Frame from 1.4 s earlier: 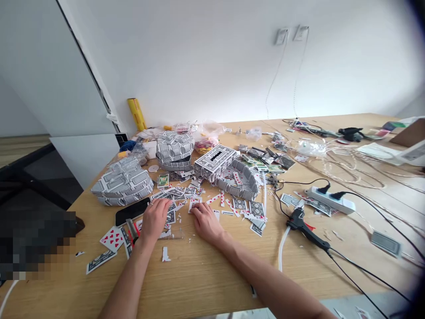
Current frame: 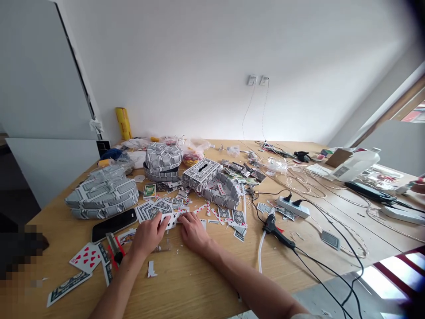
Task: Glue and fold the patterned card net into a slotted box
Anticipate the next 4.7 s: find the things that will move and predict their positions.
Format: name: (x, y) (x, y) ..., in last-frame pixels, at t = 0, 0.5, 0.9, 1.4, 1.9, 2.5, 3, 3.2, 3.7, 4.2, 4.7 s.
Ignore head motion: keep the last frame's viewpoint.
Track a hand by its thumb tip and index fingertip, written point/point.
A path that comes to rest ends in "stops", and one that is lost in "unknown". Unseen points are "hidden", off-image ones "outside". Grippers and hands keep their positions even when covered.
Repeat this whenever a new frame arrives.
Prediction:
nine of spades playing card: (171, 220) (172, 221) (173, 222) (173, 221) (173, 222) (174, 223) (175, 225) (179, 227) (187, 222) (184, 224) (185, 225)
left hand: (167, 217)/(162, 225) (168, 218)/(163, 226) (169, 220)/(165, 227) (169, 220)/(168, 214) (172, 228)/(171, 214) (174, 228)/(173, 218) (177, 228)/(175, 219) (182, 232)/(179, 222) (191, 222)/(187, 225) (186, 228)/(185, 221) (189, 232)/(185, 224)
right hand: (182, 225)/(176, 222) (184, 226)/(177, 224) (184, 226)/(178, 223) (183, 225)/(178, 224) (184, 225)/(179, 211) (186, 222)/(178, 216) (188, 221)/(180, 216) (190, 232)/(184, 216) (193, 220)/(189, 216) (189, 226)/(190, 214) (189, 228)/(190, 215)

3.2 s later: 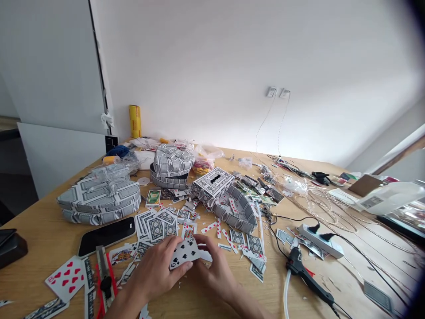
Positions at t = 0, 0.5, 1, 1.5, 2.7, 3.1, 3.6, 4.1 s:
nine of spades playing card: (185, 253) (196, 247) (192, 250) (193, 251) (201, 251) (201, 257) (198, 257) (195, 256)
left hand: (188, 261)/(185, 245) (203, 250)/(196, 251) (195, 256)/(192, 245) (198, 262)/(192, 248) (205, 278)/(199, 241) (206, 286)/(204, 237) (210, 290)/(201, 236) (208, 285)/(199, 233)
right hand: (198, 260)/(192, 238) (205, 247)/(199, 239) (200, 256)/(200, 236) (200, 258)/(199, 237) (210, 242)/(203, 237) (204, 247)/(195, 245) (201, 252)/(193, 244) (200, 254)/(193, 246)

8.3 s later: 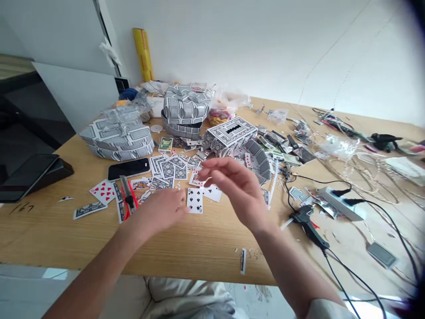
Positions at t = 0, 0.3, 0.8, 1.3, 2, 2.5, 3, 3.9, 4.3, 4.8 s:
nine of spades playing card: (195, 200) (196, 200) (197, 198) (204, 195) (201, 188) (201, 186) (201, 186) (202, 189) stops
left hand: (186, 205)/(185, 208) (201, 211)/(203, 187) (200, 207)/(203, 186) (206, 210)/(206, 180) (200, 195)/(202, 189) (200, 192)/(200, 191) (199, 191)/(200, 185) (203, 197)/(202, 183) (200, 193)/(201, 187) (200, 191)/(201, 189)
right hand: (209, 175)/(202, 169) (209, 190)/(204, 189) (209, 192)/(206, 189) (210, 191)/(203, 184) (207, 194)/(208, 186) (206, 193)/(209, 188) (206, 192)/(209, 184) (207, 194)/(208, 182) (205, 193)/(206, 185) (206, 191)/(206, 189)

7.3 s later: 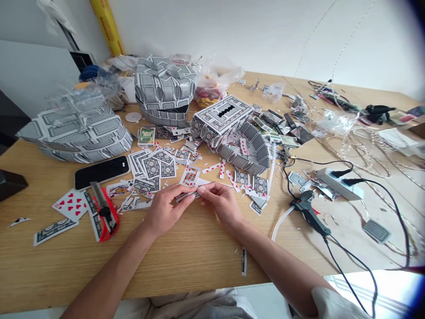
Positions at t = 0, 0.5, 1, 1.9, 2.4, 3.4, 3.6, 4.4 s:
right hand: (198, 190)/(198, 192) (199, 190)/(198, 193) (197, 191)/(198, 192) (192, 194)/(198, 204) (191, 197)/(201, 209) (195, 191)/(202, 210) (196, 190)/(202, 209) (196, 192)/(195, 193)

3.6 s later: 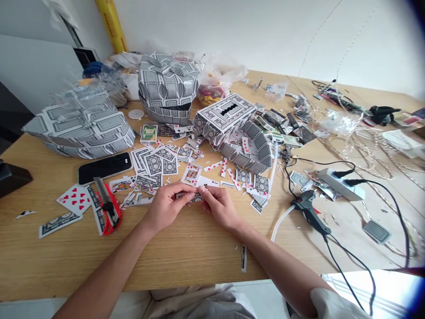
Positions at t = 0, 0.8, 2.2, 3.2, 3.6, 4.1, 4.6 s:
left hand: (195, 194)/(198, 193) (195, 192)/(194, 192) (194, 192)/(196, 190) (196, 196)/(192, 193) (195, 193)/(193, 185) (194, 194)/(191, 188) (195, 195)/(189, 194)
right hand: (198, 188)/(203, 206) (198, 189)/(196, 190) stops

